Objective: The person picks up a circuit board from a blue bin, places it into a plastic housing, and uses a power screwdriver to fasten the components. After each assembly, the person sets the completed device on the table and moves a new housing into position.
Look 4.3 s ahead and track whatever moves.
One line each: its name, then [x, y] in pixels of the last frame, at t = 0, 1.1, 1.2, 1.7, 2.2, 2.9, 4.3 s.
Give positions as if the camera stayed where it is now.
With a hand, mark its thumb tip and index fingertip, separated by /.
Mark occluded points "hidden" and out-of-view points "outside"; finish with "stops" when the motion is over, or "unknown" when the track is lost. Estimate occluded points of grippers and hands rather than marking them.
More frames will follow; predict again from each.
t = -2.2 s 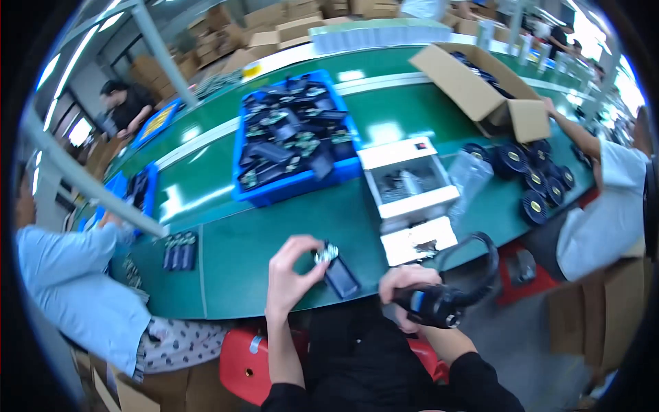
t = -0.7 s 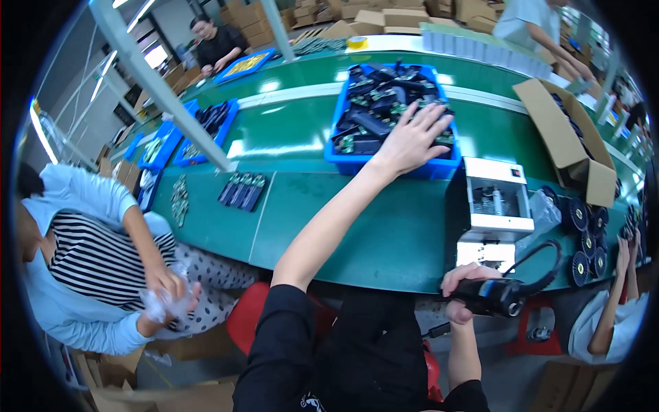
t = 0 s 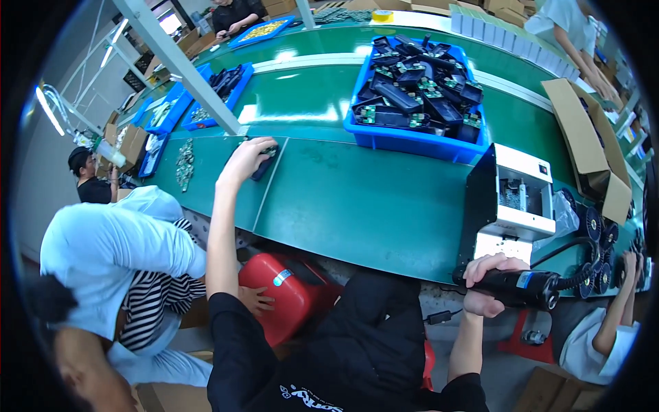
black electric screwdriver: [512, 287] [577, 261] [575, 262] [515, 272] [502, 275] [494, 278] [507, 298]
dark housing with circuit board: [265, 164] [433, 263] [432, 266] [435, 283] [435, 284] [432, 285] [444, 200]
left hand: [263, 158]/[276, 143] [433, 251]/[433, 235] [432, 254]/[433, 239] [435, 272]/[437, 257] [437, 275]/[439, 258] [436, 275]/[439, 258] [413, 164]/[410, 158]
right hand: [496, 315]/[504, 261] [582, 288]/[570, 238] [582, 291]/[569, 240] [500, 326]/[501, 249] [478, 326]/[487, 250] [466, 316]/[465, 262] [482, 331]/[497, 275]

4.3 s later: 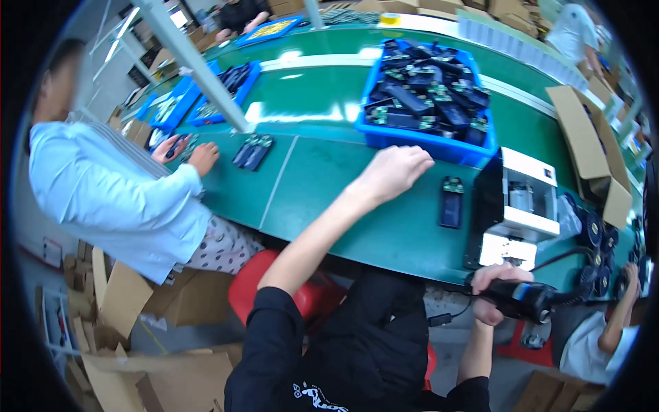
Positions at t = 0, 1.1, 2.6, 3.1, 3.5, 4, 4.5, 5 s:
black electric screwdriver: [513, 298] [586, 295] [516, 273] [516, 273] [517, 275] [519, 280] [513, 275] [537, 305]
dark housing with circuit board: [258, 153] [331, 187] [445, 287] [445, 286] [445, 287] [447, 286] [444, 289] [426, 228]
left hand: [420, 166]/[417, 160] [328, 176]/[329, 163] [449, 277]/[452, 261] [450, 277]/[452, 261] [450, 277]/[452, 261] [449, 275]/[453, 260] [449, 277]/[453, 261] [428, 219]/[430, 201]
right hand: [488, 330]/[503, 275] [594, 336]/[592, 270] [499, 325]/[500, 254] [500, 324]/[502, 253] [497, 324]/[500, 254] [503, 317]/[500, 256] [503, 312]/[497, 255] [514, 345]/[536, 284]

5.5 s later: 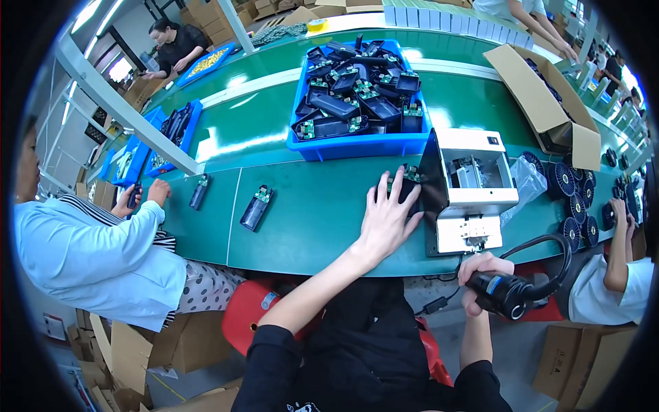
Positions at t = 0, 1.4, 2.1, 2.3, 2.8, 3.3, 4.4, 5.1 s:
black electric screwdriver: [496, 291] [516, 272] [547, 271] [567, 249] [543, 230] [511, 264] [466, 249] [464, 250]
dark housing with circuit board: [256, 208] [256, 208] [313, 230] [362, 245] [411, 268] [410, 274] stops
left hand: [419, 215]/[412, 189] [255, 166]/[269, 154] [317, 219]/[318, 198] [365, 236]/[368, 214] [411, 256]/[410, 241] [412, 263]/[411, 249] stops
right hand: [465, 322]/[486, 266] [507, 297]/[513, 251] [558, 302]/[544, 250] [586, 281]/[564, 222] [563, 261]/[540, 208] [530, 315]/[504, 243] [457, 294]/[445, 229] [450, 293]/[440, 241]

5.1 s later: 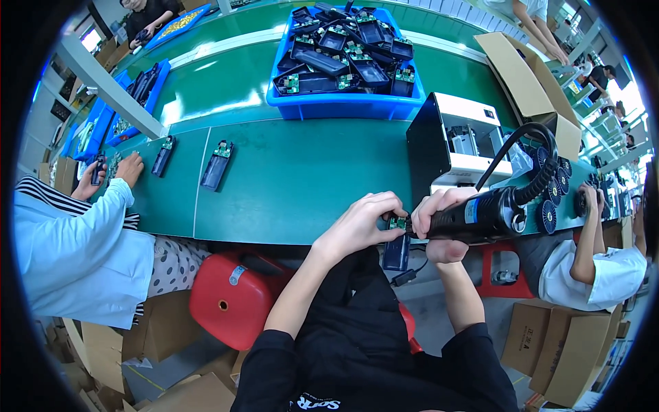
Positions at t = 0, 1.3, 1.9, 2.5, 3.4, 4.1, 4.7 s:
black electric screwdriver: [471, 216] [536, 241] [551, 206] [531, 226] [484, 217] [472, 219] [502, 254]
dark housing with circuit board: [395, 244] [362, 145] stops
dark housing with circuit board: [217, 166] [222, 176] [279, 194] [395, 243] [407, 245] [404, 251] [343, 186]
left hand: [397, 232]/[397, 218] [222, 168]/[225, 152] [268, 187]/[266, 169] [389, 236]/[391, 220] [400, 238]/[400, 223] [402, 237]/[402, 221] [344, 179]/[341, 160]
right hand: [462, 260]/[439, 208] [552, 279]/[530, 222] [567, 235]/[537, 182] [550, 260]/[515, 201] [481, 262]/[452, 197] [467, 257]/[442, 206] [502, 295]/[489, 233]

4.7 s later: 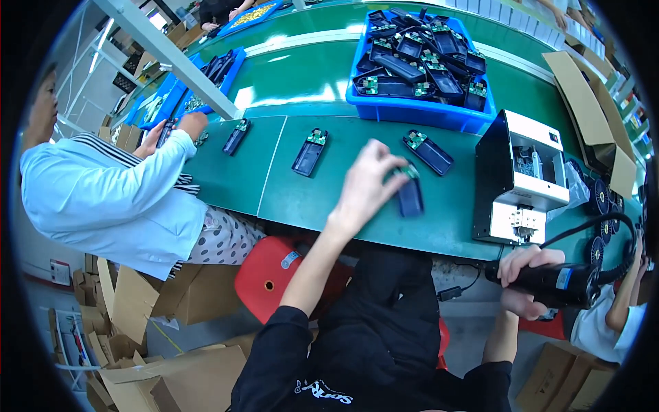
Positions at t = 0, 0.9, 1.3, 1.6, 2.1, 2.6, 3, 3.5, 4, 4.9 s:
black electric screwdriver: [546, 281] [601, 261] [596, 247] [596, 247] [597, 247] [590, 237] [557, 263] [528, 250] stops
dark housing with circuit board: [409, 191] [408, 154] stops
dark housing with circuit board: [310, 152] [317, 168] [363, 195] [409, 226] [423, 235] [422, 233] [454, 256] [451, 257] [452, 256] [448, 260]
left hand: [410, 184]/[410, 165] [314, 157]/[319, 141] [357, 184]/[357, 167] [402, 216]/[402, 200] [416, 227]/[416, 213] [415, 226]/[414, 212] [451, 251]/[453, 237] stops
right hand: [537, 323]/[537, 259] [616, 297]/[603, 238] [611, 280]/[595, 220] unknown

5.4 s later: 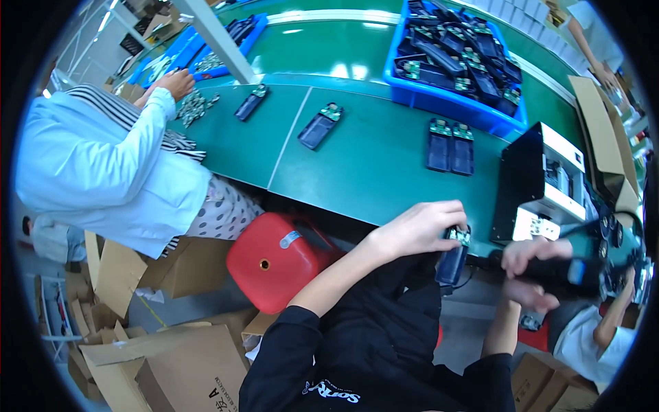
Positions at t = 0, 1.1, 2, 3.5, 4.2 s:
black electric screwdriver: [551, 272] [611, 283] [588, 277] [551, 253] [538, 239]
dark housing with circuit board: [452, 256] [462, 154] stops
dark housing with circuit board: [320, 126] [333, 149] [471, 256] stops
left hand: [456, 244]/[460, 229] [327, 139]/[339, 120] [465, 243]/[471, 229] stops
right hand: [550, 313]/[544, 250] [613, 328]/[613, 266] [598, 316]/[586, 254] [532, 305]/[528, 232] [523, 271]/[504, 238]

